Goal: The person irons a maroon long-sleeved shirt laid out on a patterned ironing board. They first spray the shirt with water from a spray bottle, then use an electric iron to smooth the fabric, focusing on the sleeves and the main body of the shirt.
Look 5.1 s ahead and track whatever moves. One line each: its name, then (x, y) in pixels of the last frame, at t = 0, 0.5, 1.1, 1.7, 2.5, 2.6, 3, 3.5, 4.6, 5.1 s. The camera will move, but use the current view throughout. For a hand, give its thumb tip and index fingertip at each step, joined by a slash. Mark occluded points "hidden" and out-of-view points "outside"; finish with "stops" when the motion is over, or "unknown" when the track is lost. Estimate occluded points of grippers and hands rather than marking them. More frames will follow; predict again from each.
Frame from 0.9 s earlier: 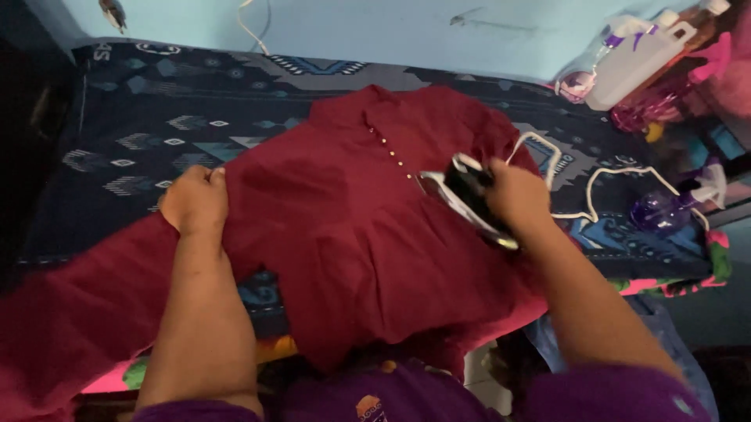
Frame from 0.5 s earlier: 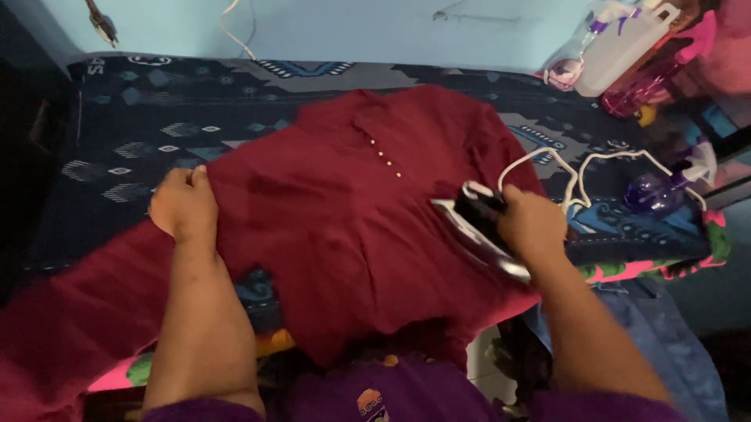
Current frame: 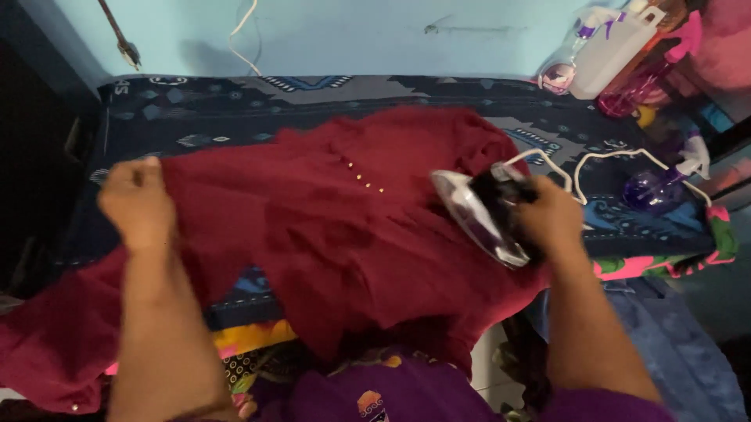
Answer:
maroon long-sleeved shirt: (364, 223) (343, 248) (315, 281) (326, 273) (314, 273) (312, 275) (312, 274) (316, 276) (309, 268) (306, 269)
black and silver electric iron: (489, 213) (501, 199) (320, 179) (351, 190) (297, 183) (271, 188) (239, 190) (253, 177) (336, 192) (321, 197)
right hand: (517, 202)/(521, 188) (529, 185)/(539, 177) (329, 159)/(332, 152) (362, 168)/(363, 157) (309, 159)/(311, 149) (281, 168)/(284, 156) (244, 167)/(239, 157) (262, 155)/(263, 146) (351, 176)/(355, 167) (338, 177)/(340, 169)

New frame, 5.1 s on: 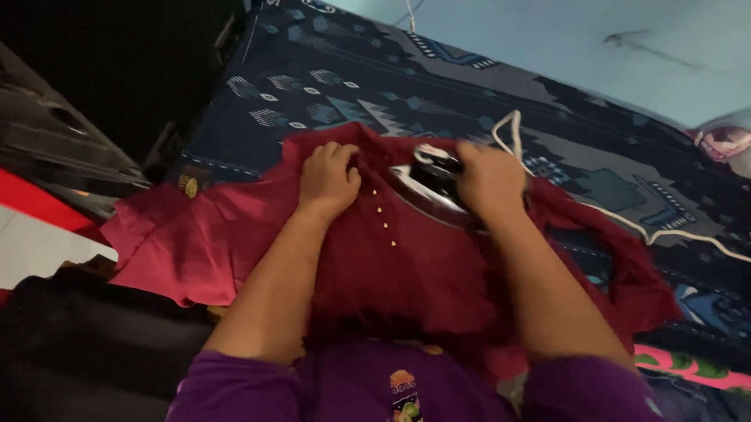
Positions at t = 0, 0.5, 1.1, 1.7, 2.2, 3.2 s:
maroon long-sleeved shirt: (393, 249) (395, 249) (392, 249) (406, 255) (410, 248) (371, 257)
black and silver electric iron: (437, 185) (463, 213) (467, 205) (488, 189) (538, 303) outside
left hand: (352, 168)/(354, 152) (369, 174)/(353, 161) (353, 177)/(344, 167) (440, 160)/(426, 125) (458, 180)/(440, 154) (300, 170)/(293, 161)
right hand: (463, 172)/(470, 165) (491, 201)/(493, 185) (497, 194)/(496, 186) (518, 179)/(523, 179) (580, 302)/(576, 283) outside

